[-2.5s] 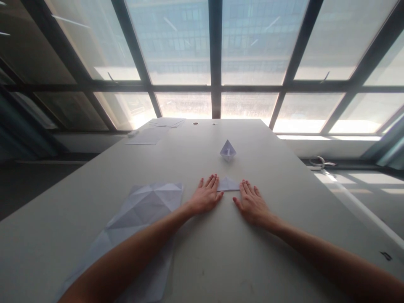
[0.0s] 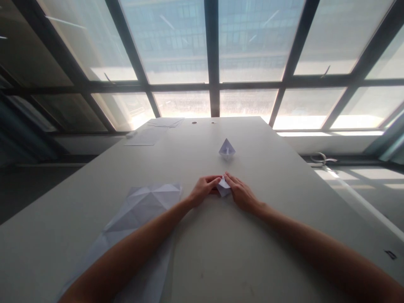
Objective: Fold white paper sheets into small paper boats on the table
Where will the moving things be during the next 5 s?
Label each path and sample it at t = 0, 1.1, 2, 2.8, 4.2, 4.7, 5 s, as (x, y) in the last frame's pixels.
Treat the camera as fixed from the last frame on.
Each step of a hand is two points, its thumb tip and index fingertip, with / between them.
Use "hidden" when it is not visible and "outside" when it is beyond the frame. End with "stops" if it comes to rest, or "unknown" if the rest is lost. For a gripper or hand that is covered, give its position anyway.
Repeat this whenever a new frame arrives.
white paper being folded into a boat: (223, 187) (226, 188) (228, 192) (223, 191) (224, 184) (224, 197) (224, 198)
left hand: (221, 179)/(224, 177) (227, 185)/(225, 192) (230, 200)/(224, 200) (224, 179)/(220, 188) (223, 177)/(221, 187) (228, 186)/(224, 193) (228, 185)/(223, 193)
right hand: (233, 187)/(223, 174) (227, 181)/(226, 190) (231, 178)/(232, 186) (226, 183)/(231, 193) (231, 177)/(233, 189) (226, 183)/(232, 191) (226, 184)/(233, 192)

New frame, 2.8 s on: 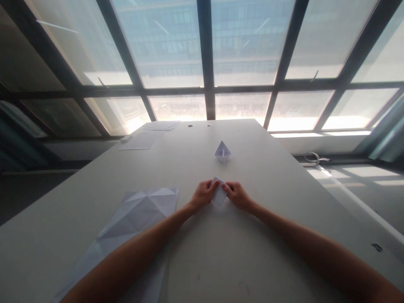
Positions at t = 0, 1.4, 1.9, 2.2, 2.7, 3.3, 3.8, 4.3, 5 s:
white paper being folded into a boat: (219, 193) (220, 186) (220, 199) (220, 200) (219, 198) (220, 184) (218, 179) (215, 178) (220, 191)
left hand: (220, 181)/(217, 191) (219, 180)/(217, 190) (224, 188)/(220, 195) (224, 187)/(220, 195) (221, 184)/(218, 193) (208, 173)/(210, 178) (199, 171)/(200, 175) (209, 175)/(208, 172) (222, 188)/(222, 185)
right hand: (222, 185)/(227, 194) (227, 179)/(229, 190) (222, 185)/(228, 193) (222, 186)/(229, 194) (223, 185)/(231, 194) (233, 175)/(235, 185) (238, 171)/(237, 179) (233, 176)/(233, 180) (221, 190)/(229, 199)

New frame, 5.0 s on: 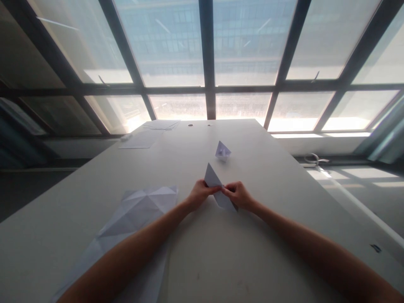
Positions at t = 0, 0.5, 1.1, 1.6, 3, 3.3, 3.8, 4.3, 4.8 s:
white paper being folded into a boat: (220, 190) (219, 193) (220, 191) (215, 182) (215, 187) (214, 178) (217, 181) (220, 177) (219, 187)
left hand: (222, 188)/(222, 184) (218, 183)/(219, 182) (220, 185)/(221, 184) (218, 183)/(218, 182) (201, 169)/(204, 170) (216, 180)/(218, 180) (218, 182)/(218, 178) (219, 183)/(213, 168) (220, 183)/(221, 184)

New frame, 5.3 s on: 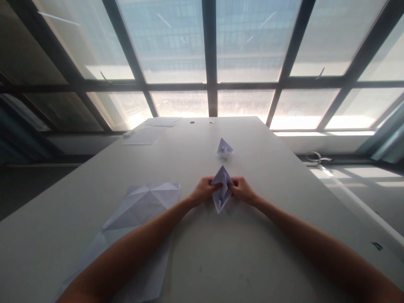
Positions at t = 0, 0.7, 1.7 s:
right hand: (226, 185)/(227, 191) (227, 185)/(229, 189) (230, 185)/(232, 183)

